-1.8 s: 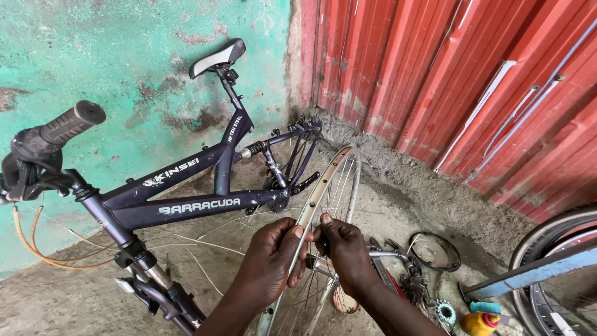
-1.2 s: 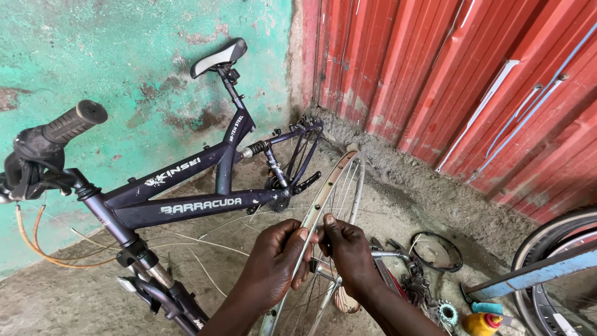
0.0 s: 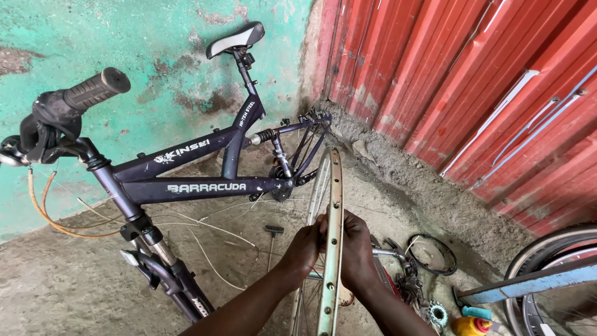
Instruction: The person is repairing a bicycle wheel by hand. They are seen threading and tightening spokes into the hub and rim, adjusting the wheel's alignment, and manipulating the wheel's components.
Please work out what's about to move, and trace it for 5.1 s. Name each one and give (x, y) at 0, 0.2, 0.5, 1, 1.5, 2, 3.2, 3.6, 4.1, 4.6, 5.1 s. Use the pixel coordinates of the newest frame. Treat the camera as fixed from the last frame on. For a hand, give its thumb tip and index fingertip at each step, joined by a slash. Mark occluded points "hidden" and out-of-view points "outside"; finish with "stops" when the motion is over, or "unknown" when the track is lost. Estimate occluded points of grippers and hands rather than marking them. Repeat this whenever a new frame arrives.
silver spoked bicycle wheel without tire: (325, 250) (327, 251) (333, 250) (340, 258) (335, 256) (328, 255) (326, 267) (327, 267) (331, 265) (333, 268) (334, 270)
left hand: (318, 216)/(330, 242) (322, 227)/(332, 249) (334, 242)/(339, 256) (336, 246)/(335, 258) (324, 230)/(328, 258) (322, 223)/(318, 248) (329, 230)/(330, 258) (330, 232)/(330, 265) (337, 238)/(343, 266) (343, 244)/(344, 268) (343, 243)/(345, 268)
right hand: (319, 220)/(316, 232) (320, 228)/(316, 238) (331, 214)/(327, 238) (334, 215)/(329, 240) (368, 203)/(348, 221) (323, 249)/(332, 229) (370, 226)/(365, 220) (374, 216)/(367, 209) (375, 184)/(364, 194) (349, 193)/(343, 193) (348, 190)/(348, 190)

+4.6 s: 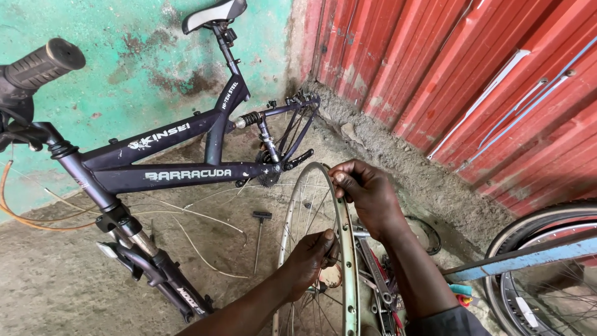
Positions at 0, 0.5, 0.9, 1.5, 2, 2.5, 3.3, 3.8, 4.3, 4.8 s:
left hand: (331, 230)/(332, 254) (331, 229)/(333, 255) (331, 227)/(333, 255) (333, 228)/(327, 251) (334, 226)/(330, 254) (333, 227)/(328, 255) (331, 220)/(338, 246) (325, 211)/(331, 243) (329, 213)/(332, 244) (333, 215)/(333, 245)
right hand: (337, 177)/(331, 177) (337, 174)/(337, 174) (356, 175)/(350, 172) (346, 198)/(343, 198) (346, 199)/(343, 198) (343, 198)/(342, 198) (338, 199)/(342, 197) (342, 203)/(337, 198) (345, 205)/(346, 201) (345, 204)/(351, 203)

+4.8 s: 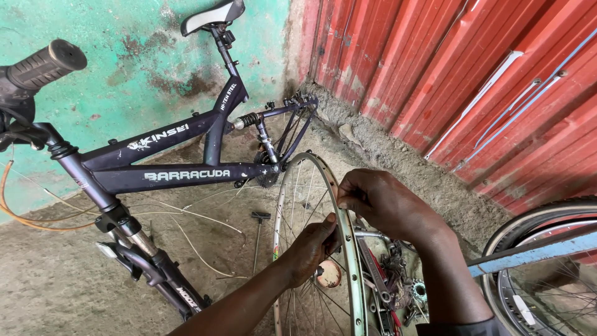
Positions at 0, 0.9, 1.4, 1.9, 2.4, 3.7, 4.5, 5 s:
silver spoked bicycle wheel without tire: (321, 250) (320, 250) (320, 250) (320, 251) (320, 251) (314, 250) (304, 256) (297, 257)
left hand: (331, 215)/(331, 245) (330, 214)/(327, 246) (330, 216)/(328, 247) (331, 214)/(328, 245) (332, 214)/(326, 246) (319, 196)/(317, 229) (320, 187)/(325, 219) (315, 186)/(320, 215)
right hand: (343, 204)/(349, 203) (346, 205)/(342, 202) (341, 203)/(346, 203) (340, 199)/(350, 208) (351, 208)/(347, 204) (347, 241)/(343, 241) (313, 226)/(324, 227) (319, 225)/(324, 221)

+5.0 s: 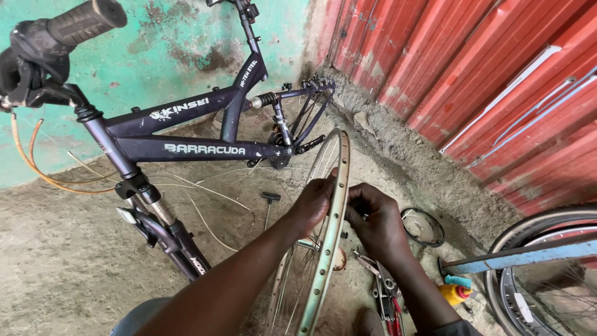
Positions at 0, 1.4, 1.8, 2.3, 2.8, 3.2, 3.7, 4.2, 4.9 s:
silver spoked bicycle wheel without tire: (313, 239) (322, 232) (326, 232) (323, 229) (330, 230) (330, 225) stops
left hand: (334, 171)/(337, 200) (328, 186)/(329, 198) (332, 194)/(335, 191) (330, 190)/(333, 186) (346, 206)/(346, 219) (342, 202)/(342, 221) (343, 210)/(349, 221) (340, 210)/(340, 227) (344, 213)/(349, 227)
right hand: (338, 209)/(344, 205) (332, 188)/(338, 194) (333, 190)/(336, 193) (322, 229)/(333, 215) (327, 228)/(353, 232) (333, 229)/(340, 224) (338, 240)/(341, 219) (338, 240)/(343, 248) (341, 241)/(339, 238)

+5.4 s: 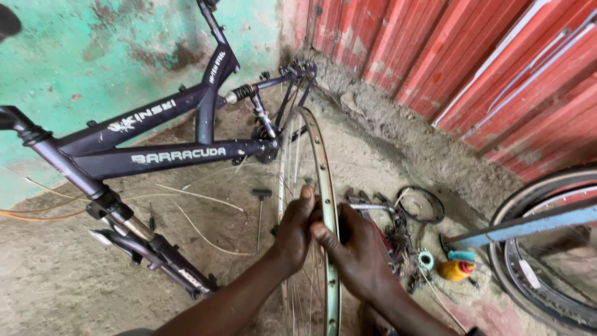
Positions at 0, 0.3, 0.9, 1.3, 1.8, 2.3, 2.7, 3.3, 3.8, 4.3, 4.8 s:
silver spoked bicycle wheel without tire: (312, 226) (314, 231) (312, 194) (316, 185) (318, 185) (323, 188) (319, 201) (310, 226) (307, 227) stops
small metal spoke nipple: hidden hidden hidden hidden hidden hidden hidden (341, 178) (339, 180) (339, 182) (330, 186)
left hand: (303, 192)/(315, 226) (323, 179)/(313, 202) (304, 171)/(317, 200) (311, 174)/(304, 202) (317, 181)/(307, 203) (324, 184)/(304, 213) (322, 179)/(308, 212) (319, 175)/(317, 219) (323, 172)/(323, 219) stops
right hand: (318, 229)/(327, 230) (369, 177)/(359, 198) (340, 260)/(341, 255) (342, 254)/(341, 254) (329, 252)/(341, 241) (331, 258)/(336, 253) (347, 212)/(345, 214) (345, 179)/(341, 170) (345, 179)/(339, 176) (345, 178)/(339, 179) (338, 194)/(334, 196)

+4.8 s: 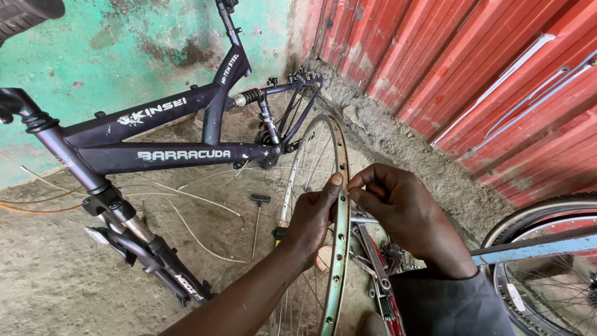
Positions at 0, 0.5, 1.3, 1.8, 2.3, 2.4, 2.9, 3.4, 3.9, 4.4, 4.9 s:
left hand: (339, 178)/(337, 220) (340, 180)/(338, 218) (337, 178)/(333, 216) (338, 178)/(339, 217) (320, 178)/(342, 206) (332, 198)/(345, 212) (349, 206)/(349, 205) (347, 207)/(346, 206) (347, 207)/(348, 205) (346, 205)/(345, 205) (330, 201)/(336, 208)
right hand: (356, 199)/(352, 200) (359, 205)/(352, 203) (349, 204)/(351, 196) (351, 202)/(355, 201) (353, 206)/(350, 201) (354, 207)/(348, 201) (360, 205)/(360, 202) (363, 207)/(357, 201) (364, 206)/(359, 200) (364, 204)/(363, 203) (354, 201)/(357, 185)

